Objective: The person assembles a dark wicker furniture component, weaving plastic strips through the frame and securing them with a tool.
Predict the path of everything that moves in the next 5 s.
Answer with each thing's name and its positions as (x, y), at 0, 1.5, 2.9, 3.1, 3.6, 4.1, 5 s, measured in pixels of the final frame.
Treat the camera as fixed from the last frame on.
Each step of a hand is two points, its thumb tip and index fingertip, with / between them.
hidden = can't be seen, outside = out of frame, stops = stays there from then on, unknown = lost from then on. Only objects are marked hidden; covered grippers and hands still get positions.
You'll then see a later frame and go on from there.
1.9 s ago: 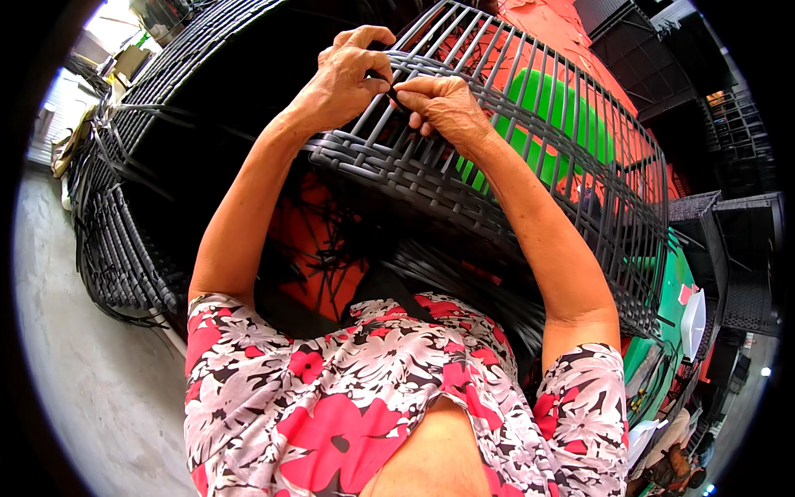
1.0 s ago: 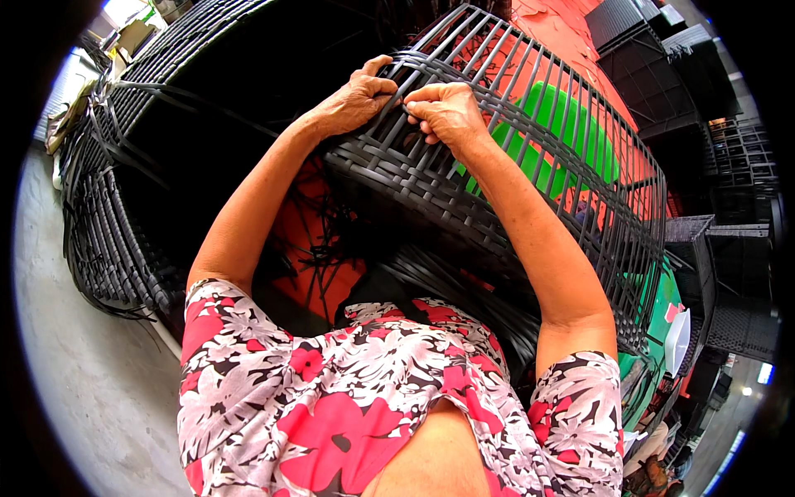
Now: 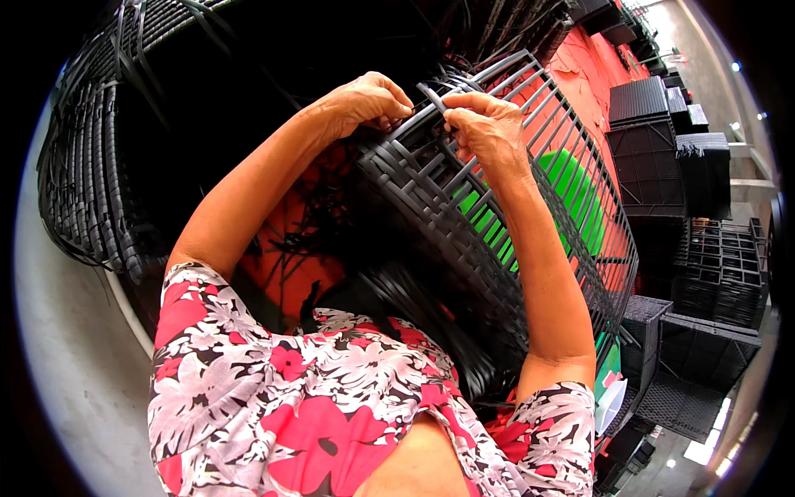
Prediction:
dark plastic weaving strip: (435, 99) (492, 199) (452, 208) (463, 207) (492, 233) (541, 278) (528, 270)
left hand: (413, 114)/(414, 117) (392, 82)/(385, 111) (272, 5)/(266, 18) (326, 46)/(333, 74) (382, 67)/(351, 79) (533, 336)/(555, 319) (529, 339)/(551, 320)
right hand: (451, 114)/(441, 105) (485, 270)/(514, 242) (550, 342)/(564, 338) (551, 343)/(569, 337) (554, 336)/(569, 329) (553, 338)/(563, 336) (561, 326)/(559, 327)

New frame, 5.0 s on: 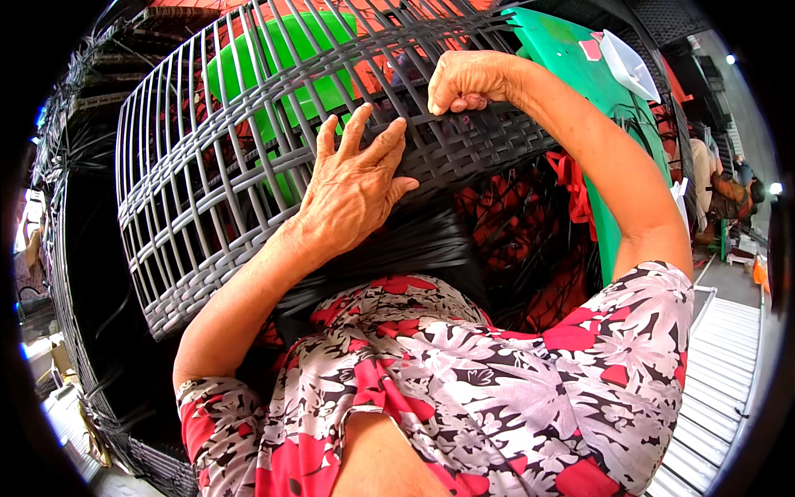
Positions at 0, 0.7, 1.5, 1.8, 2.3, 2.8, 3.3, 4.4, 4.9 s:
dark plastic weaving strip: (311, 157) (305, 166) (322, 142) (318, 143) (313, 147) (309, 152) (308, 148) (298, 154) (298, 154)
dark plastic weaving strip: (304, 149) (304, 149) (304, 149) (304, 149) (304, 149) (304, 149) (304, 149) (270, 156) (282, 145)
left hand: (407, 182)/(400, 136) (405, 187)/(408, 151) (497, 145)/(496, 109) (511, 136)/(497, 110) (502, 139)/(494, 109) (491, 134)/(491, 112) (481, 117)/(485, 101) (133, 266)/(153, 275) (123, 256)/(128, 259)
right hand: (437, 110)/(440, 112) (423, 90)/(427, 89) (534, 97)/(534, 101) (545, 100)/(546, 104) (545, 118)/(542, 123) (541, 123)/(541, 127) (528, 76)/(521, 70) (468, 107)/(460, 83) (462, 105)/(466, 74)

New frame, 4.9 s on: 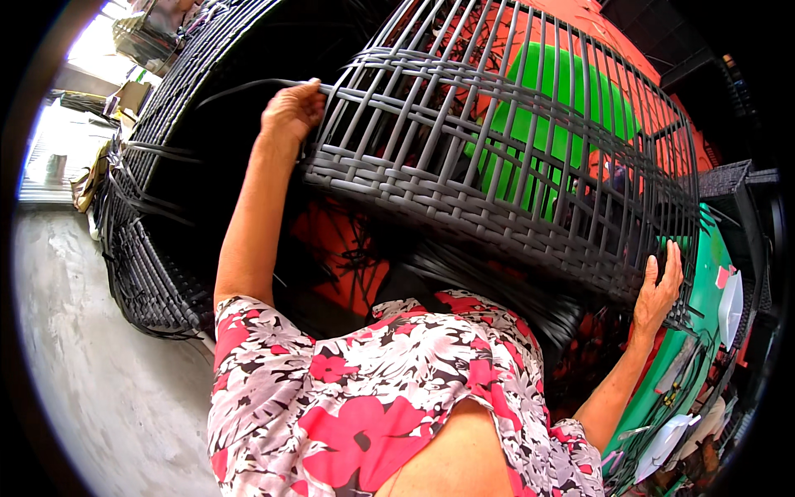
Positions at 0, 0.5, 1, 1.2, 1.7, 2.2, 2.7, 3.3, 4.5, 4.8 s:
dark plastic weaving strip: (482, 133) (508, 141) (517, 147) (503, 141) (520, 149) (496, 138) (492, 129) (495, 127) (498, 130) (597, 185)
left hand: (303, 76)/(304, 84) (298, 82)/(315, 97) (298, 73)/(301, 78) (243, 84)/(246, 89) (303, 72)/(309, 75) (324, 77)/(328, 84) (241, 85)/(250, 90) (271, 79)/(285, 82) (245, 106)/(238, 119) (477, 119)/(487, 111)
right hand: (656, 257)/(672, 241) (643, 253)/(657, 235) (639, 256)/(651, 243) (640, 252)/(651, 244) (643, 258)/(660, 245) (646, 263)/(663, 241) (636, 254)/(656, 237) (630, 248)/(647, 233) (670, 272)/(681, 268) (690, 273)/(692, 261)

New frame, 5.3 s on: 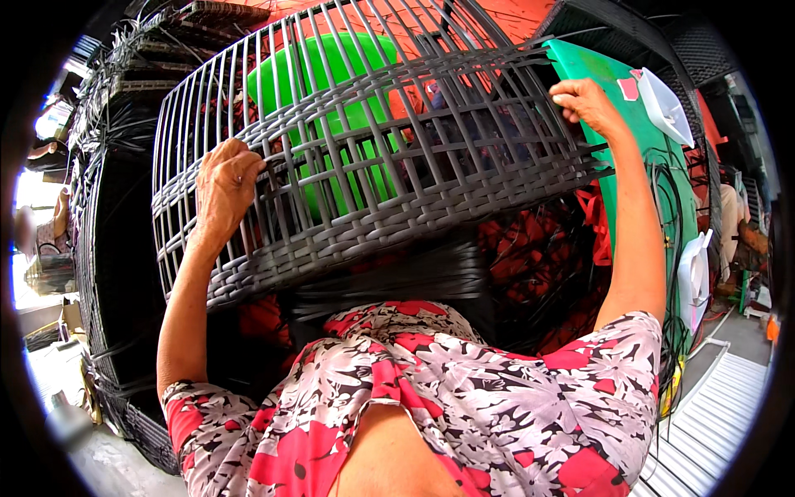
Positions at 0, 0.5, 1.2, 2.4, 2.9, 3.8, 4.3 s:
dark plastic weaving strip: (342, 171) (342, 171) (350, 188) (299, 202) (333, 198) (333, 198) hidden
dark plastic weaving strip: (342, 139) (328, 145) (328, 145) (234, 167) (240, 154) (297, 126) (327, 115)
left hand: (258, 163)/(256, 158) (305, 212)/(284, 156) (240, 224)/(226, 209) (183, 251)/(175, 241) (177, 239)/(177, 223) (211, 246)/(202, 216) (309, 147)/(301, 135)
right hand: (555, 96)/(552, 94) (479, 105)/(483, 60) (328, 193)/(325, 157) (229, 280)/(209, 241) (206, 222)/(198, 210) (303, 210)/(298, 156) (342, 129)/(362, 99)

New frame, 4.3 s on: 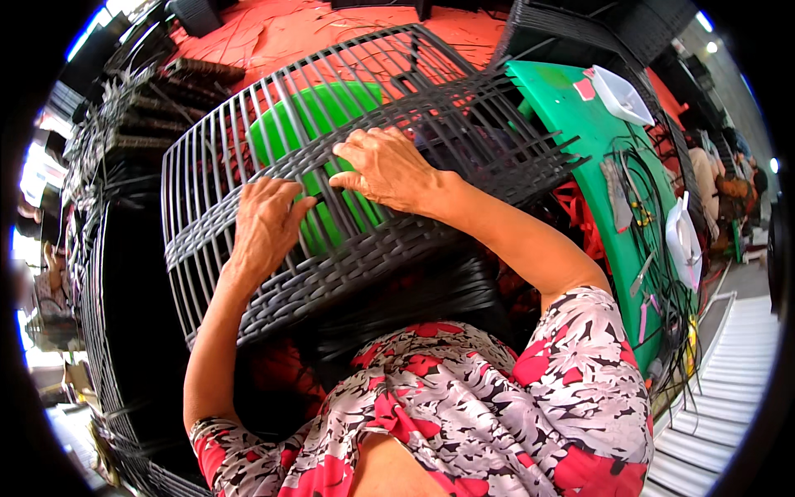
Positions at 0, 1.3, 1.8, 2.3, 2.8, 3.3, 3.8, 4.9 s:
dark plastic weaving strip: (320, 168) (349, 140) (301, 172) (303, 169) (299, 174) (329, 168) (327, 168) (347, 147)
left hand: (311, 198)/(302, 187) (359, 153)/(357, 137) (159, 289)/(165, 293) (162, 276)/(169, 278) (160, 284)/(165, 281) (156, 294)/(163, 292) (150, 302)/(156, 298) (217, 236)/(218, 238)
right hand: (338, 178)/(350, 149) (482, 75)/(480, 74) (520, 74)/(515, 77) (524, 77)/(521, 80) (520, 79)/(516, 82) (500, 84)/(502, 84) (499, 85)/(502, 87) (557, 120)/(547, 124)

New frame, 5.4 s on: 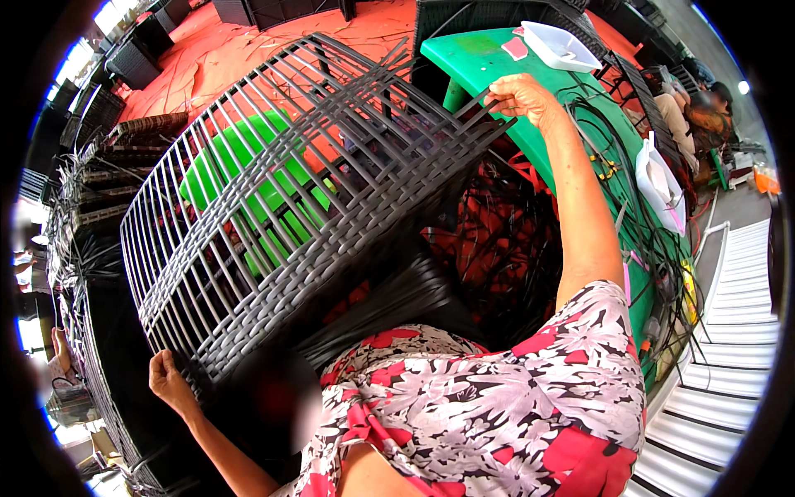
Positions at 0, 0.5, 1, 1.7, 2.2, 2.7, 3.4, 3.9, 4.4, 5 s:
dark plastic weaving strip: (335, 221) (298, 259) (272, 272) (291, 266) (326, 239) (326, 239) hidden hidden hidden hidden
left hand: (163, 348)/(163, 350) (145, 350)/(146, 344) (171, 376)/(184, 377) (175, 385)/(183, 394) (175, 370)/(148, 359) (283, 343)/(248, 305) (341, 291)/(305, 250) (305, 323)/(254, 294) (372, 342)/(366, 322) (367, 337)/(363, 323)
right hand: (491, 85)/(488, 89) (452, 111)/(451, 96) (478, 100)/(473, 91) (476, 111)/(470, 109) (406, 164)/(407, 128) (371, 266)/(354, 216) (410, 187)/(417, 148) (351, 275)/(335, 232) (378, 314)/(369, 296) (381, 325)/(377, 314)

